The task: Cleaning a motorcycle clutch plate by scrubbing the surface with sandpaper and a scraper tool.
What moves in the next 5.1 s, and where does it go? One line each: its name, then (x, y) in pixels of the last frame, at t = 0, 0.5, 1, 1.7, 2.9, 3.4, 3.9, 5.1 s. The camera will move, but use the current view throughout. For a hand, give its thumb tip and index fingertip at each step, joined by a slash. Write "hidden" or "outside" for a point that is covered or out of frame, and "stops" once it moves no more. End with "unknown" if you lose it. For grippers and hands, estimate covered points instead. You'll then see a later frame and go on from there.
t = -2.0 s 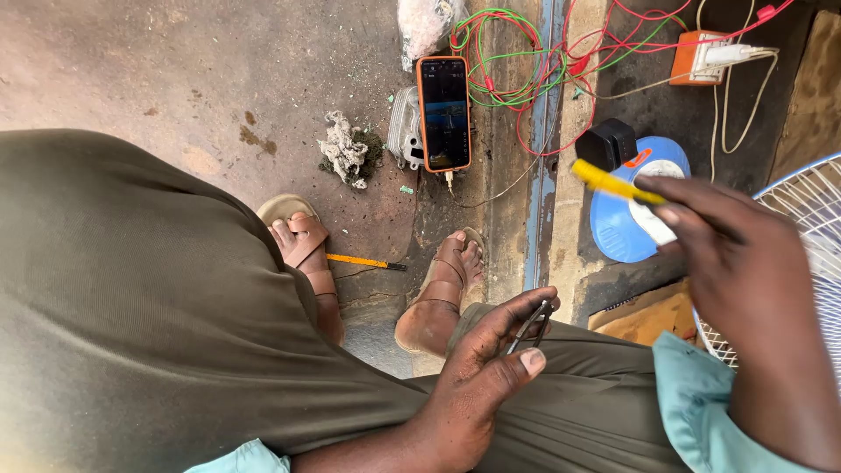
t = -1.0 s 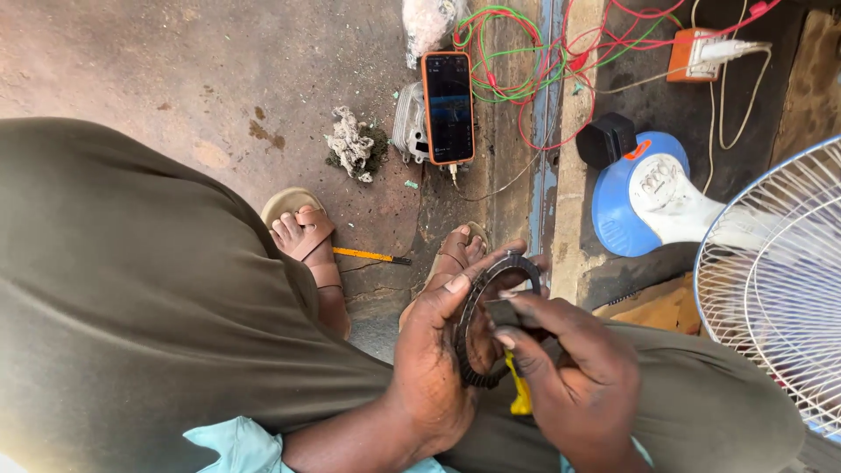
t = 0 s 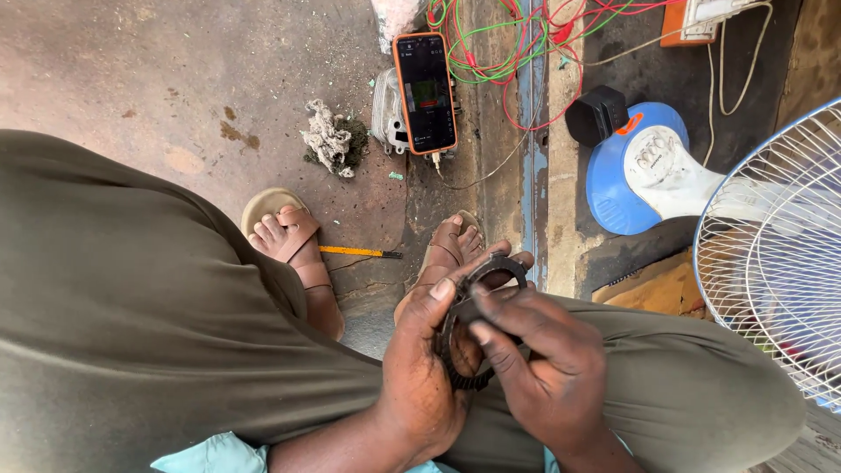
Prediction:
black ring-shaped clutch plate: (482, 322) (478, 321) (477, 318) (482, 312) (497, 344) (518, 347) (505, 345) (512, 349)
yellow utility knife scraper: (476, 315) (469, 316) (458, 323) (461, 323) (543, 160) hidden hidden hidden
left hand: (438, 280)/(461, 220) (435, 277)/(468, 222) (431, 276)/(468, 222) (432, 264)/(491, 227) (474, 348)/(543, 275) (497, 353)/(564, 276) (495, 354)/(548, 276) (495, 360)/(555, 281)
right hand: (486, 322)/(490, 284) (479, 319)/(486, 283) (464, 340)/(462, 307) (481, 339)/(466, 311) (468, 172)/(432, 104) (476, 174)/(452, 96) (465, 168)/(435, 97) (464, 149)/(440, 76)

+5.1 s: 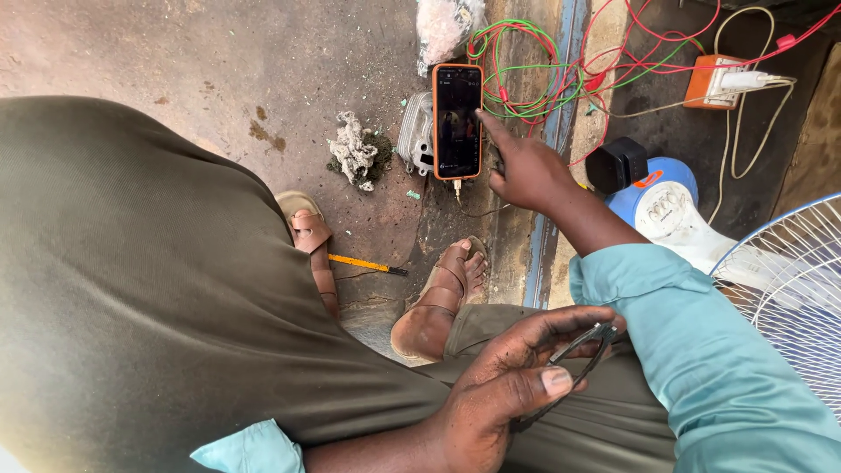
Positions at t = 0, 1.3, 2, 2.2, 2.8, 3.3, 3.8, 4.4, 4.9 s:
black ring-shaped clutch plate: (565, 374) (558, 381) (520, 311) (524, 313) (530, 324) (523, 322) (525, 325) (529, 330) (541, 334)
yellow utility knife scraper: hidden (661, 306) (658, 302) (641, 310) (581, 336) (562, 338) (555, 339) (564, 341) (597, 348)
left hand: (556, 384)/(606, 314) (551, 369)/(596, 323) (492, 284)/(541, 242) (476, 268)/(541, 241) (491, 288)/(534, 247) (479, 284)/(538, 259) (478, 284)/(540, 250) (485, 289)/(548, 264) (494, 292)/(564, 263)
right hand: (499, 176)/(486, 105) (664, 263)/(643, 259) (649, 271)/(642, 241) (615, 296)/(593, 228) (536, 306)/(563, 276) (527, 310)/(549, 279) (519, 313)/(539, 281) (527, 313)/(551, 284) (530, 322)/(554, 300)

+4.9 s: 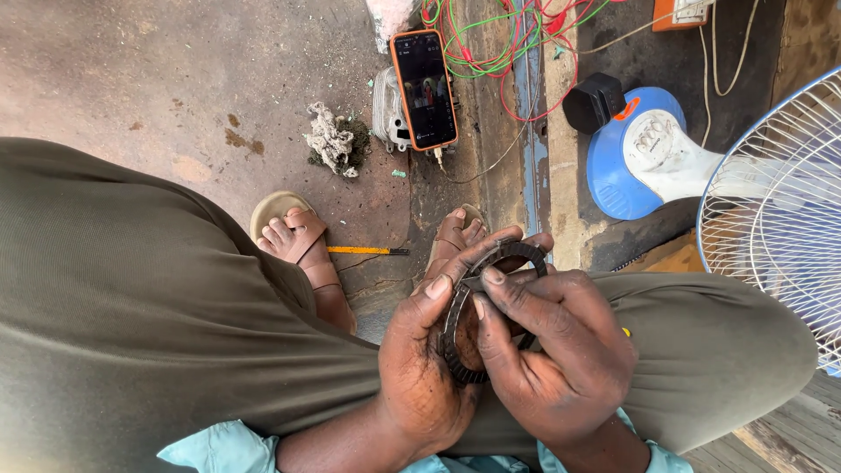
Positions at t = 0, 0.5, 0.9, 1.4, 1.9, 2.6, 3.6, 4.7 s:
black ring-shaped clutch plate: (491, 310) (476, 304) stops
yellow utility knife scraper: (552, 315) (572, 328) (588, 325) (579, 316) (567, 316) (562, 316) (564, 312) (551, 311)
left hand: (430, 275)/(512, 231) (441, 287)/(493, 231) (439, 284)/(497, 243) (434, 277)/(488, 239) (441, 278)/(490, 239) (437, 270)/(489, 229) stops
right hand: (484, 299)/(497, 272) (491, 306)/(500, 273) (495, 303)/(494, 274) (489, 303)/(485, 283) (501, 289)/(507, 254) (497, 291)/(503, 254) (483, 289)/(492, 263) (460, 325)/(460, 304)

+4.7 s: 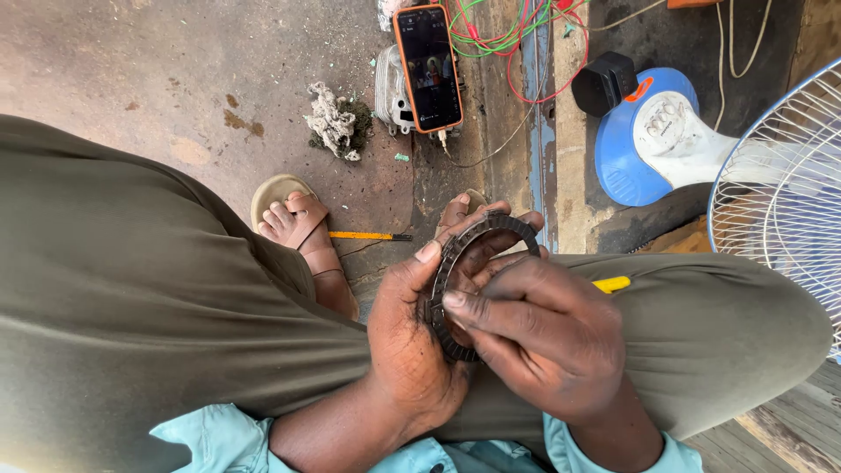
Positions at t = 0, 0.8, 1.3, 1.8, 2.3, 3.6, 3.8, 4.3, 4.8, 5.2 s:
black ring-shaped clutch plate: (482, 286) (485, 287) (484, 286) (486, 287) (499, 276) (489, 281) (489, 281) (490, 281) (482, 276) (481, 275)
yellow utility knife scraper: (559, 292) (561, 294) (557, 295) (556, 296) (515, 314) (536, 290) (537, 287) (521, 291) (504, 299) (508, 300)
left hand: (424, 245)/(493, 203) (429, 243)/(494, 204) (424, 241)/(487, 201) (428, 240)/(511, 208) (426, 261)/(474, 198) (436, 238)/(456, 179) (436, 239)/(458, 178) (430, 234)/(462, 185) (421, 231)/(483, 185) (423, 230)/(488, 184)
right hand: (464, 307)/(463, 285) (464, 325)/(459, 299) (463, 318)/(460, 292) (465, 323)/(460, 299) (470, 315)/(470, 282) (493, 269)/(510, 235) (488, 267)/(503, 236) (476, 276)/(489, 242) (464, 286)/(474, 244) (462, 288)/(472, 253)

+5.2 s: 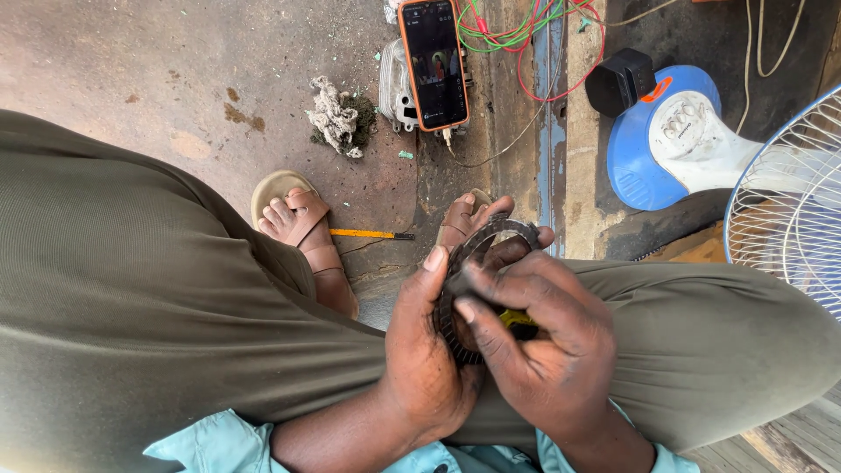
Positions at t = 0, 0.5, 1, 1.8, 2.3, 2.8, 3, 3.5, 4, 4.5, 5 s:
black ring-shaped clutch plate: (488, 290) (498, 294) (509, 300) (500, 292) (493, 300) (494, 303) (492, 304) (466, 280) (484, 283) (496, 280) (499, 282)
yellow utility knife scraper: (515, 318) (540, 306) (604, 293) (583, 272) (619, 295) (634, 299) (636, 307) (565, 271) (544, 296) (528, 278) (541, 273)
left hand: (428, 244)/(496, 195) (442, 246)/(477, 193) (470, 271)/(503, 200) (439, 258)/(511, 202) (432, 268)/(507, 207) (433, 271)/(484, 200) (431, 275)/(494, 205) (384, 267)/(481, 184) (410, 266)/(505, 200) (429, 280)/(517, 214) (429, 285)/(523, 216)
right hand: (467, 303)/(478, 269) (486, 286)/(501, 255) (562, 249)/(602, 218) (591, 243)/(630, 191) (711, 246)/(675, 173) (721, 273)/(698, 208) (726, 275)/(699, 208) (570, 243)/(574, 180) (553, 246)/(585, 198) (510, 273)/(540, 228) (520, 266)/(537, 229)

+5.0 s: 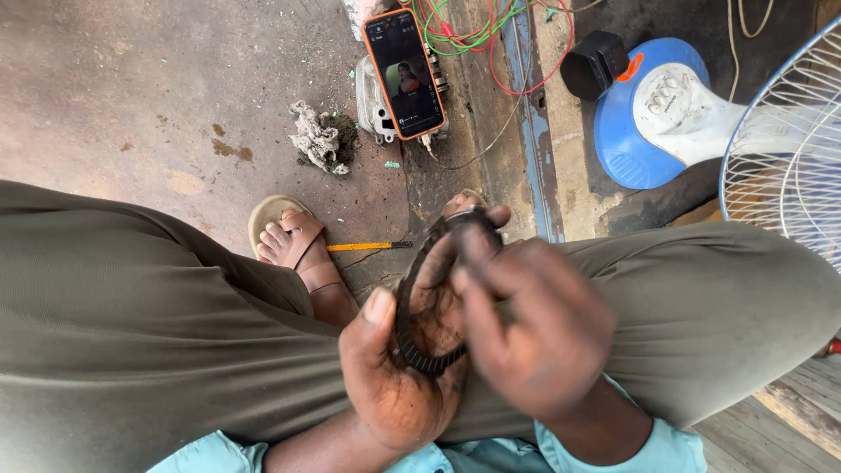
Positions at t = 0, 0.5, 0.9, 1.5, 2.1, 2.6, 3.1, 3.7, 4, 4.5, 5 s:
black ring-shaped clutch plate: (447, 289) (451, 288) (453, 297) (464, 292) (456, 301) (456, 316) stops
yellow utility knife scraper: (484, 276) (492, 290) (499, 303) (511, 324) (523, 330) (538, 313) (534, 338) (549, 308) (557, 294) (567, 295) (569, 293)
left hand: (372, 300)/(470, 223) (375, 286)/(478, 223) (381, 302)/(475, 239) (421, 334)/(485, 218) (460, 353)/(468, 219) (509, 378)/(445, 229) (511, 380)/(425, 220) (510, 383)/(430, 228) (516, 391)/(437, 230) (514, 392)/(440, 238) (510, 382)/(434, 233)
right hand: (466, 271)/(471, 234) (450, 290)/(449, 262) (459, 298)/(459, 260) (487, 309)/(496, 287) (520, 301)/(528, 276) (539, 302)/(551, 292) (532, 308)/(555, 298) (539, 317)/(559, 304) (557, 295)/(586, 287) (564, 302)/(596, 287) (557, 304)/(575, 296)

